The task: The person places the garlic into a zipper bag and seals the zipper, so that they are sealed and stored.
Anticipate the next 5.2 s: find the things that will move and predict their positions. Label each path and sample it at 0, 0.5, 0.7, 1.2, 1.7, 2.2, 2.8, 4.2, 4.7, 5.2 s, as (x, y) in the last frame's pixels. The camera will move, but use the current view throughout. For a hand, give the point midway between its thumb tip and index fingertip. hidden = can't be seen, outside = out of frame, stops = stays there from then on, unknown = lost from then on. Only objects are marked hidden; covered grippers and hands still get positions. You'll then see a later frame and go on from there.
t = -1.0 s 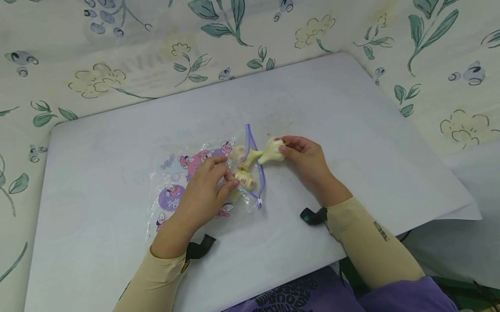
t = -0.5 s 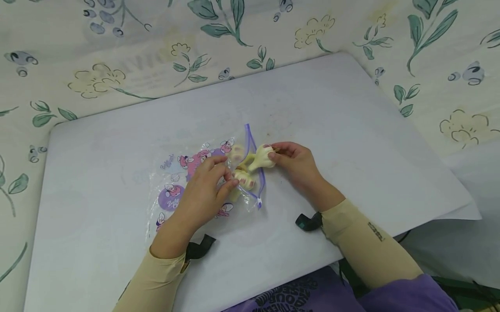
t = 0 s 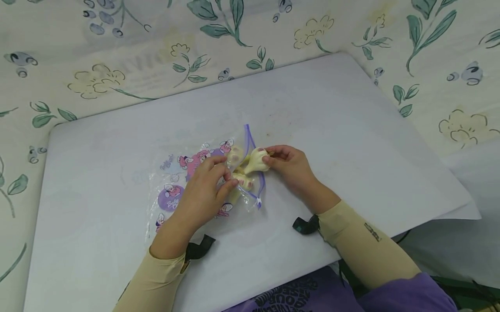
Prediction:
clear zipper bag with pink and purple cartoon print: (207, 180) (206, 180) (206, 180) (206, 180) (206, 181) (203, 182) (209, 162) (225, 157) stops
garlic bulb: (257, 161) (248, 171) (246, 172) (244, 173) (245, 171) (242, 174) (232, 171) hidden hidden hidden
left hand: (221, 183) (220, 182) (220, 182) (220, 182) (220, 186) (222, 212) (166, 205) (169, 208) (169, 219) (166, 216)
right hand: (251, 156) (242, 168) (243, 170) (242, 169) (259, 146) (233, 138) (253, 146) (279, 176) (227, 210) (182, 216)

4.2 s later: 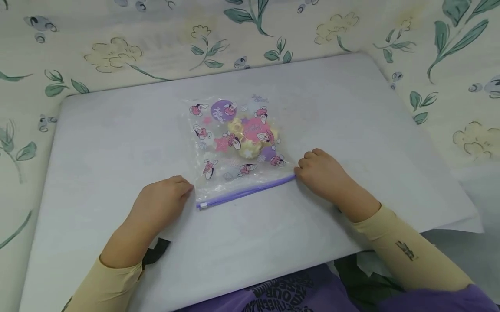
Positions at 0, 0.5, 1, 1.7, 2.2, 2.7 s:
left hand: (178, 192) (178, 204) (175, 200) stops
right hand: (290, 171) (237, 199) (191, 202) (190, 204) (223, 194) unknown

